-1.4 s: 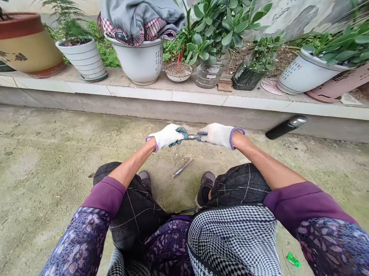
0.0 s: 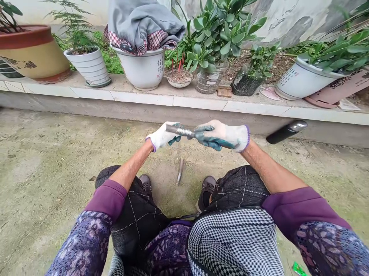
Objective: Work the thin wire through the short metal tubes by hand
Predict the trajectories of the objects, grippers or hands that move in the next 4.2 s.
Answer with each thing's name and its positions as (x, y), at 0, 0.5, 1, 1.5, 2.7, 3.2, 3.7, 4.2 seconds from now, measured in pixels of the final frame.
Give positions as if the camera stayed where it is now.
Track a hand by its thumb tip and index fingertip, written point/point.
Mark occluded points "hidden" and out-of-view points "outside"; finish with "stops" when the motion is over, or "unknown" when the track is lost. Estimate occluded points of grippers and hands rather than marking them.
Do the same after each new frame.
wire-wrapped metal tube: (193, 135) (199, 116) (188, 152) (197, 131) (198, 123) (194, 146) (195, 122) (200, 141)
thin wire: (176, 150) (192, 125) (185, 139) (178, 152) (190, 128) (178, 153) (191, 129) hidden
left hand: (184, 134)/(185, 136) (189, 135)/(191, 135) (182, 139)/(186, 141) (183, 134)/(182, 136) (185, 137)/(190, 134) (180, 142)/(184, 142) (189, 135)/(193, 135) (189, 146)/(190, 147)
right hand: (194, 139)/(192, 140) (201, 121)/(201, 122) (192, 155)/(193, 157) (198, 135)/(199, 134) (200, 127)/(201, 127) (199, 148)/(200, 150) (197, 127)/(196, 129) (202, 145)/(202, 145)

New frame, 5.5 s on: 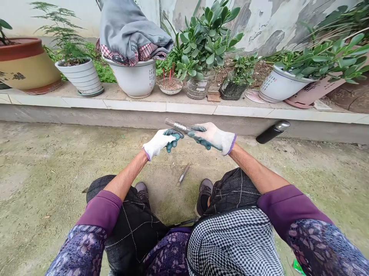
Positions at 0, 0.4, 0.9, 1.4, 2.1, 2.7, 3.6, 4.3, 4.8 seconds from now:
wire-wrapped metal tube: (188, 131) (188, 153) (189, 134) (189, 129) (189, 132) (186, 141) (185, 154) (186, 157) (188, 129)
short metal tube with wire coil: (184, 174) (184, 172) (179, 174) (180, 175) (181, 175) (179, 177) stops
thin wire: hidden hidden hidden (182, 134) (181, 137) (177, 148) (173, 164) (177, 147) (181, 136)
left hand: (179, 139)/(181, 138) (176, 152)/(178, 151) (178, 139)/(181, 140) (180, 141)/(182, 140) (179, 142)/(180, 143) (174, 143)/(180, 138) (175, 151)/(178, 150) (174, 151)/(178, 152) (179, 143)/(182, 144)
right hand: (189, 135)/(188, 137) (192, 157)/(194, 158) (190, 138)/(188, 141) (191, 135)/(192, 134) (191, 137)/(191, 135) (185, 142)/(182, 147) (187, 154)/(190, 155) (188, 158)/(191, 159) (189, 133)/(189, 134)

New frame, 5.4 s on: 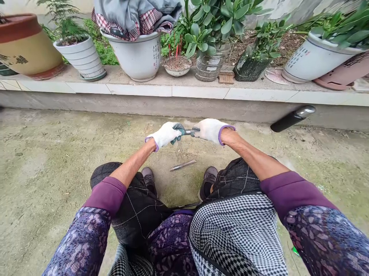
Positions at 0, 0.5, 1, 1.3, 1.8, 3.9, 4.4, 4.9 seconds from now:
wire-wrapped metal tube: (192, 133) (191, 116) (191, 135) (193, 115) hidden (193, 109) (190, 125) (181, 112)
short metal tube with wire coil: (183, 165) (184, 165) (181, 164) (181, 166) (176, 164) (176, 149) (176, 143) (174, 144)
left hand: (182, 135)/(184, 136) (184, 128)/(187, 128) (181, 138)/(184, 138) (184, 131)/(186, 131) (181, 136)/(183, 137) (183, 122)/(184, 123) (180, 128)/(181, 129) (174, 118)/(173, 120)
right hand: (192, 137)/(195, 138) (190, 119)/(192, 122) (195, 138)/(197, 138) (194, 120)/(195, 123) unknown

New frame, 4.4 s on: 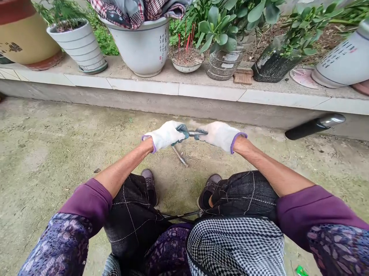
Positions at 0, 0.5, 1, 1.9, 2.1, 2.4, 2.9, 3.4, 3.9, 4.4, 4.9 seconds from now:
wire-wrapped metal tube: (197, 133) (188, 122) (183, 149) (180, 153) (182, 140) (184, 130) (184, 136) (194, 129) (200, 131) (199, 140) (202, 120)
short metal tube with wire coil: (180, 156) (178, 158) (167, 162) (170, 164) (171, 160) (167, 162) (172, 164) (177, 165) (179, 163) stops
thin wire: hidden hidden hidden (173, 147) hidden hidden hidden hidden hidden hidden (192, 124)
left hand: (185, 139)/(187, 140) (180, 127)/(178, 130) (171, 137)/(175, 136) (169, 140)/(173, 139) (169, 141)/(173, 140) (172, 134)/(176, 133) unknown
right hand: (198, 139)/(200, 139) (185, 124)/(190, 128) (186, 155)/(189, 155) (183, 155)/(188, 155) (187, 144)/(191, 144) (181, 134)/(183, 135) (187, 140)/(190, 141) (193, 133)/(191, 135) (202, 138)/(204, 138) (196, 146)/(195, 146) (200, 127)/(203, 128)

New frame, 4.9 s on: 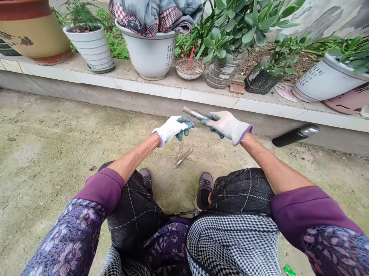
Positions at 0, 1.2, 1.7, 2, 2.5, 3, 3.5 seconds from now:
wire-wrapped metal tube: (204, 118) (195, 150) (204, 122) (203, 133) (202, 133) (200, 128) (202, 131)
short metal tube with wire coil: (183, 159) (184, 164) (186, 165) (184, 168) stops
thin wire: (194, 121) (189, 144) (197, 127) hidden hidden hidden hidden
left hand: (192, 127)/(193, 129) (189, 139)/(192, 140) (194, 135)/(197, 135) (190, 134)/(194, 135) (192, 137)/(194, 138) (194, 135)/(197, 136) (194, 139)/(196, 139)
right hand: (201, 124)/(203, 125) (199, 155)/(203, 155) (204, 128)/(205, 128) (201, 137)/(199, 138) (202, 137)/(205, 137) (199, 133)/(201, 137) (202, 136)/(208, 136)

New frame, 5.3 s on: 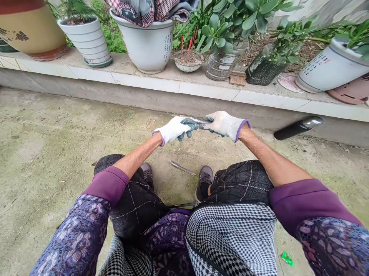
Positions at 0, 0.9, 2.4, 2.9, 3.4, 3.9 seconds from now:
wire-wrapped metal tube: (202, 123) (200, 129) (193, 112) (183, 105) (185, 134) (166, 126)
short metal tube with wire coil: (182, 168) (179, 171) (178, 172) (180, 172) (177, 168) (173, 169)
thin wire: hidden hidden hidden (196, 112) (194, 126) (182, 136)
left hand: (195, 129)/(196, 130) (192, 133)/(194, 134) (201, 107)/(202, 109) (191, 114)/(190, 113) (183, 140)/(181, 137) (169, 128)/(171, 130)
right hand: (199, 129)/(207, 129) (200, 136)/(206, 135) (195, 120)/(200, 122) (205, 116)/(201, 120) (200, 120)/(196, 122) (187, 133)/(186, 135)

